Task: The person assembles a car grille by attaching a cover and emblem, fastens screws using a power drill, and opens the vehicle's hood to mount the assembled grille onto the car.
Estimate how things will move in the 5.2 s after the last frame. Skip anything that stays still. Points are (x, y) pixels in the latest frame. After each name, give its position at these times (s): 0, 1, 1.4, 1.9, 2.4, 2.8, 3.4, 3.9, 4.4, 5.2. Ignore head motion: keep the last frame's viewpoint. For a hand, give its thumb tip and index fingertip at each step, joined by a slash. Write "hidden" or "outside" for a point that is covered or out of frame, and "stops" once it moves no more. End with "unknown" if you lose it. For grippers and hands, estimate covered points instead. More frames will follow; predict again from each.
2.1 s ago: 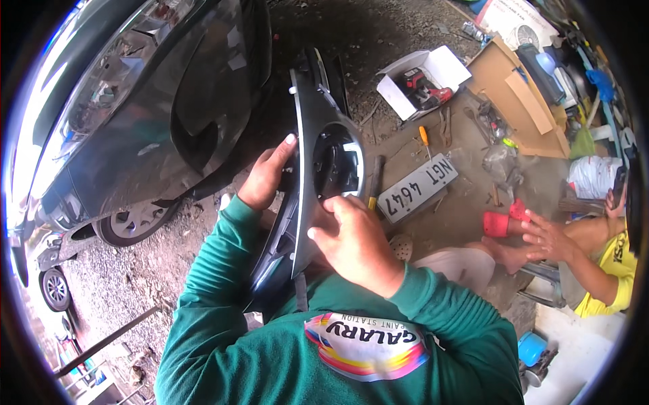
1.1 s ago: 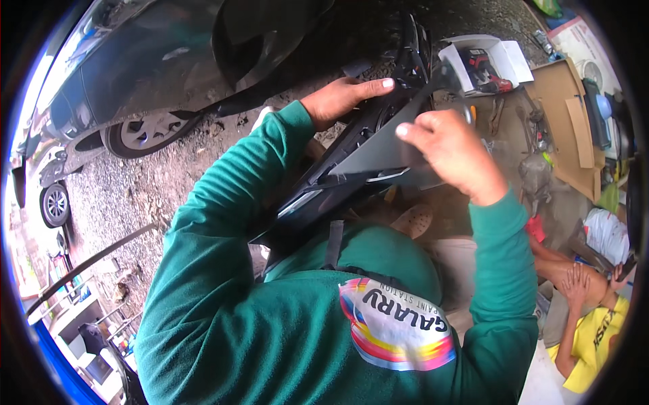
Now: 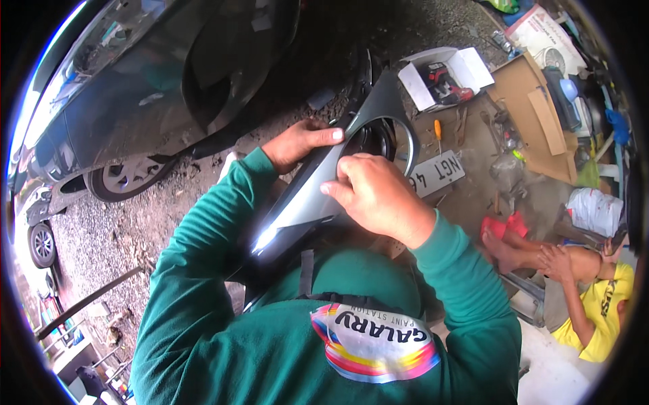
silver-gray grille cover: (355, 147) (350, 157) (356, 161) (362, 154) (361, 149) (348, 139) (337, 149) (334, 162) (331, 162) (360, 167)
black car grille: (340, 162) (356, 160) (361, 167) (365, 167) (361, 173) (347, 164) (361, 153) (363, 167) (347, 179) (358, 176)
left hand: (341, 133)/(342, 142) (332, 139)/(339, 140) (337, 145)/(346, 143) (351, 79)/(360, 98) (368, 89)/(351, 92) (353, 76)/(351, 88) (331, 69)/(345, 99) (321, 80)/(341, 96) (329, 71)/(338, 94) (325, 175)/(322, 143)
right hand: (328, 182)/(352, 183) (393, 173)/(385, 181) (394, 180)/(383, 184) (394, 194)/(379, 193) (428, 133)/(391, 136) (463, 105)/(449, 115) (392, 154)/(396, 139) (380, 203)/(407, 164) (379, 185)/(391, 172) (405, 163)/(382, 176)

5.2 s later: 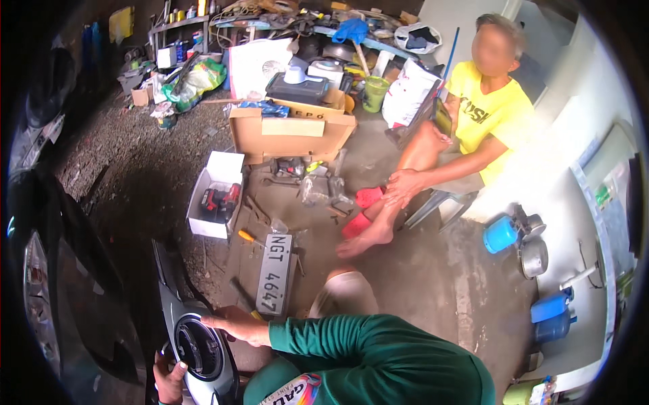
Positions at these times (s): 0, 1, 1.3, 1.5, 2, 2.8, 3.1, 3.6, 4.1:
silver-gray grille cover: (195, 339) (192, 339) (187, 348) (187, 348) (176, 345) (157, 351) (146, 350) (137, 358) (146, 349)
black car grille: (200, 344) (193, 333) (187, 342) (189, 344) (183, 348) (168, 345) (159, 338) (144, 339) (160, 350)
left hand: (185, 361)/(174, 345) (181, 358)/(171, 350) (201, 388)/(186, 368) (210, 396)/(187, 369) outside/(179, 370) outside/(176, 391) outside/(166, 389) outside/(164, 395) outside/(163, 390)
right hand: (202, 316)/(211, 329) (208, 344)/(212, 346) (203, 355)/(208, 356) (205, 358)/(205, 358) (209, 375)/(200, 362) outside/(185, 389) outside/(179, 386) outside/(164, 398) (198, 398)/(184, 386)

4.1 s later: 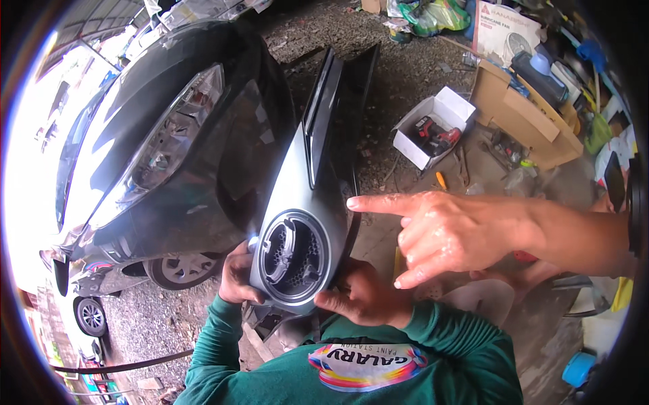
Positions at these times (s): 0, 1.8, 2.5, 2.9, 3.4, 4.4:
silver-gray grille cover: (299, 218) (356, 261) (345, 273) (349, 254) (351, 240) (340, 273)
black car grille: (314, 228) (332, 267) (341, 246) (362, 225) (383, 214) (331, 189)
chrome Toyota emblem: hidden (298, 240) (348, 255) (350, 254) (347, 263) (338, 271)
left hand: (262, 305)/(274, 259) (290, 243)/(289, 238) (360, 234)/(372, 216) (351, 244)/(352, 216) (348, 255)/(335, 216) (336, 268)/(330, 237)
right hand: (316, 300)/(307, 276) (397, 226)/(381, 225) (393, 222)/(376, 225) (388, 223)/(378, 236) (428, 182)/(431, 167) (346, 270)/(351, 241)

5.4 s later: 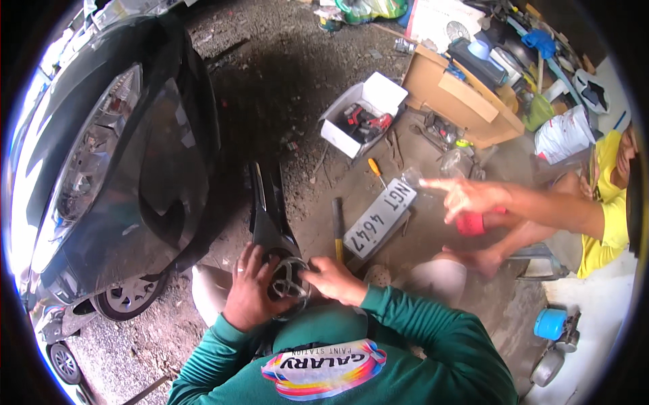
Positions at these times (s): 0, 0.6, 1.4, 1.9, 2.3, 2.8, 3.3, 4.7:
chrome Toyota emblem: (288, 282) (277, 275) (287, 247) (290, 248) (295, 237) (286, 243) (278, 245) (283, 252)
red adhesive backing film: hidden hidden (288, 247) (290, 248) (297, 233) (289, 239) (281, 240) (282, 253)
left hand: (294, 299)/(277, 256) (300, 299)/(272, 236) (278, 227)/(295, 200) (287, 226)/(299, 209) (292, 210)/(294, 200) (282, 212)/(285, 202) (273, 217)/(279, 205) (251, 212)/(306, 216)
right hand: (299, 270)/(306, 275) (270, 264)/(276, 278) (320, 241)/(316, 234) (306, 258)/(308, 244) (304, 268)/(307, 257) (297, 264)/(298, 258) (287, 270)/(287, 261) (321, 237)/(317, 227)

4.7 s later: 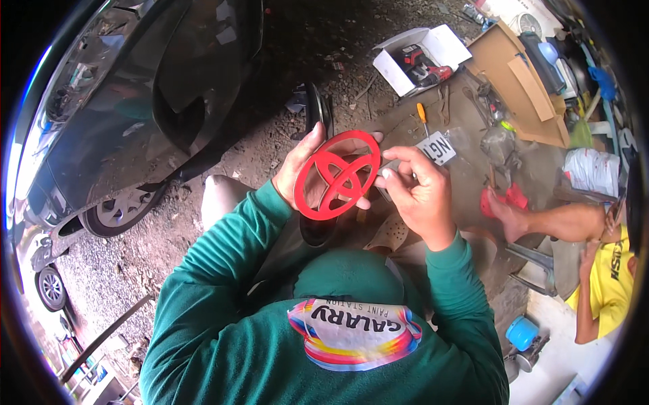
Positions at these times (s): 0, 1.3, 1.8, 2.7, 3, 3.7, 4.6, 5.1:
chrome Toyota emblem: (338, 175) (341, 182) (342, 167) (333, 146) (343, 140) (344, 139) (318, 166) (319, 163)
red adhesive backing film: (338, 175) (341, 182) (342, 167) (333, 146) (343, 140) (344, 139) (318, 166) (319, 163)
yellow-handled screwdriver: (424, 119) (424, 119) (424, 119) (424, 119) (427, 122) (423, 101) (436, 171) (424, 157)
left hand: (313, 114)/(376, 138) (327, 127)/(374, 145) (316, 143)/(368, 120) (320, 147)/(337, 119) (330, 133)/(344, 120) (325, 124)/(355, 119) (270, 135)/(343, 139) (269, 133)/(349, 142)
right hand: (389, 168)/(391, 155) (380, 169)/(382, 163) (375, 177)/(381, 175) (423, 141)/(427, 140) (425, 134)/(429, 133) (391, 112)/(395, 114) (394, 165)/(384, 163) (383, 154)/(374, 150)

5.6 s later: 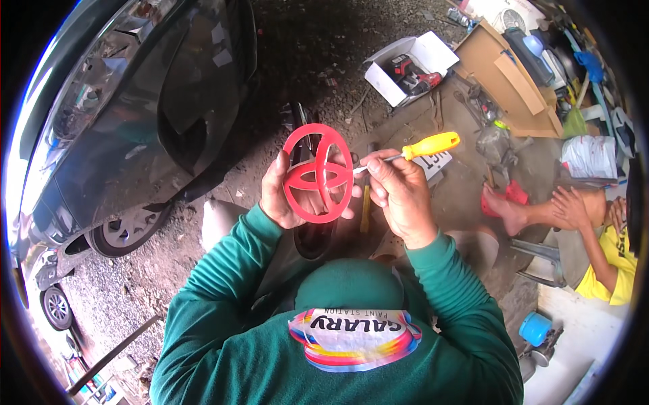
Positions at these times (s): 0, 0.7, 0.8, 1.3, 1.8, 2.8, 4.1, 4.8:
chrome Toyota emblem: (317, 173) (318, 177) (318, 177) (320, 179) (311, 170) (316, 158) (298, 156) (302, 158)
red adhesive backing film: (317, 173) (318, 177) (318, 177) (320, 179) (311, 170) (306, 178) (401, 188) hidden
yellow-handled screwdriver: (410, 153) (406, 158) (406, 158) (406, 164) (387, 186) (368, 198) (415, 176) (402, 191)
left hand: (267, 146)/(343, 152) (270, 148)/(345, 157) (269, 149)/(345, 158) (278, 166)/(346, 160) (280, 176)/(334, 149) (276, 170)/(335, 137) (238, 139)/(316, 133) (242, 139)/(318, 134)
right hand: (376, 158)/(367, 160) (373, 164)/(365, 165) (372, 163)/(365, 164) (371, 166)/(362, 166) (344, 190)/(338, 187) (325, 205)/(327, 199) (405, 180)/(408, 185) (396, 198)/(401, 199)

